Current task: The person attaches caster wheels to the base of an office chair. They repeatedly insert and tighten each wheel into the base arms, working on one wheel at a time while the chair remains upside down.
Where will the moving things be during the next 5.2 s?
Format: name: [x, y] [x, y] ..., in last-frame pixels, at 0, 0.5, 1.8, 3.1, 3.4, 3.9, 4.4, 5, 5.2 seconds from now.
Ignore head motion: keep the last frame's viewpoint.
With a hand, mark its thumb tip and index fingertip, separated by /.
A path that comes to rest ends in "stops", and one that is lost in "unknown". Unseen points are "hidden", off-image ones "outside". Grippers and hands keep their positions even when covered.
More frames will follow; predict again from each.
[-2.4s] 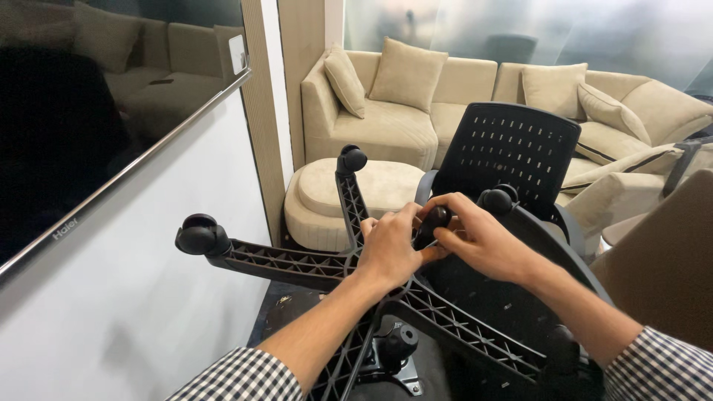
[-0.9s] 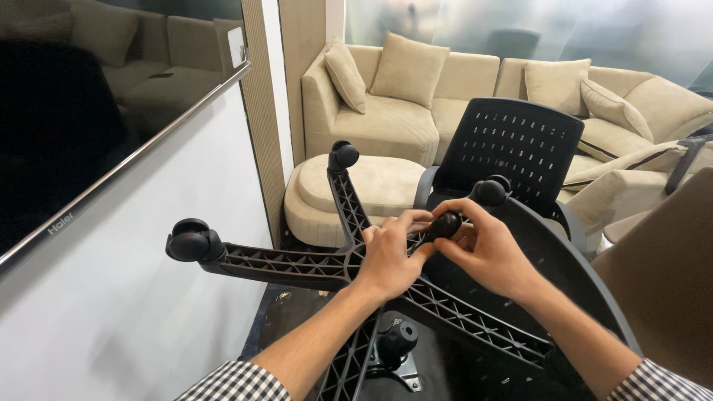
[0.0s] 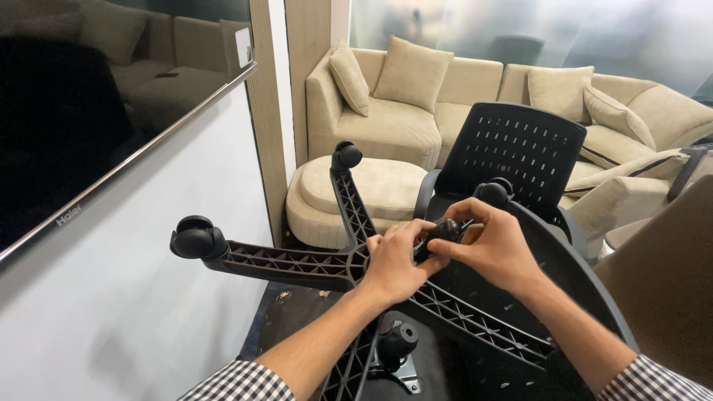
black round-handled screwdriver: [443, 233] [445, 228] [446, 228] [430, 223] [441, 223] [447, 224] [440, 227] [435, 221] [439, 226]
left hand: [443, 262]/[433, 229] [440, 252]/[424, 225] [435, 254]/[434, 217] [429, 249]/[424, 211] [431, 245]/[427, 198] [436, 246]/[433, 222] [443, 261]/[433, 223] [427, 245]/[428, 213] [440, 253]/[428, 223]
right hand: [434, 246]/[448, 222] [440, 243]/[447, 215] [436, 245]/[436, 208] [432, 236]/[432, 207] [436, 233]/[440, 201] [442, 229]/[443, 211] [432, 236]/[444, 214] [435, 231]/[440, 203] [431, 234]/[442, 215]

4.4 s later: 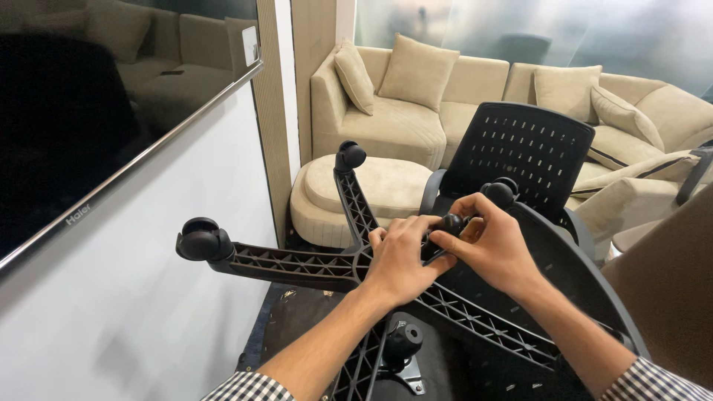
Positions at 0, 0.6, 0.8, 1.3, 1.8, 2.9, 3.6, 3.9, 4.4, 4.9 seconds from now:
left hand: [449, 262]/[439, 223] [433, 246]/[434, 214] [446, 254]/[434, 224] [443, 253]/[430, 214] [439, 248]/[435, 217] [439, 253]/[434, 221] [449, 252]/[441, 215] [440, 235]/[434, 204] [448, 254]/[438, 216] [440, 256]/[433, 226]
right hand: [438, 237]/[450, 215] [442, 233]/[447, 204] [437, 235]/[448, 215] [438, 238]/[453, 216] [441, 233]/[449, 211] [427, 236]/[445, 214] [435, 238]/[449, 215] [438, 234]/[439, 204] [434, 234]/[450, 213] [426, 246]/[442, 220]

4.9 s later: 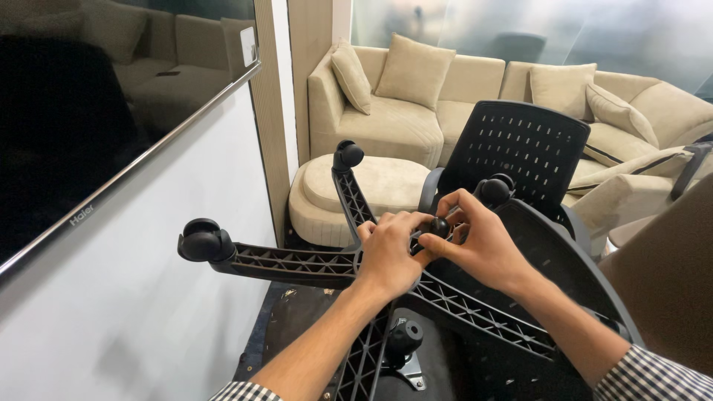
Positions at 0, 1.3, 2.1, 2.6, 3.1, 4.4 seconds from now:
left hand: [438, 252]/[431, 223] [427, 245]/[432, 212] [436, 244]/[432, 212] [435, 238]/[431, 205] [434, 247]/[431, 221] [440, 240]/[433, 207]
right hand: [424, 242]/[439, 217] [425, 236]/[432, 203] [428, 235]/[442, 209] [436, 230]/[436, 203] [433, 222]/[440, 212] [438, 235]/[445, 206]

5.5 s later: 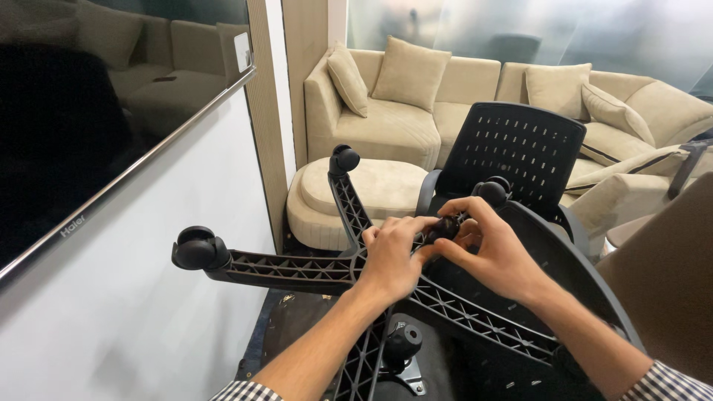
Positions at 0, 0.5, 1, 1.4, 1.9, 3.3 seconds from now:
right hand: [437, 245]/[443, 213] [437, 241]/[443, 213] [434, 237]/[449, 212] [430, 238]/[449, 217] [435, 241]/[454, 225] [430, 243]/[436, 208]

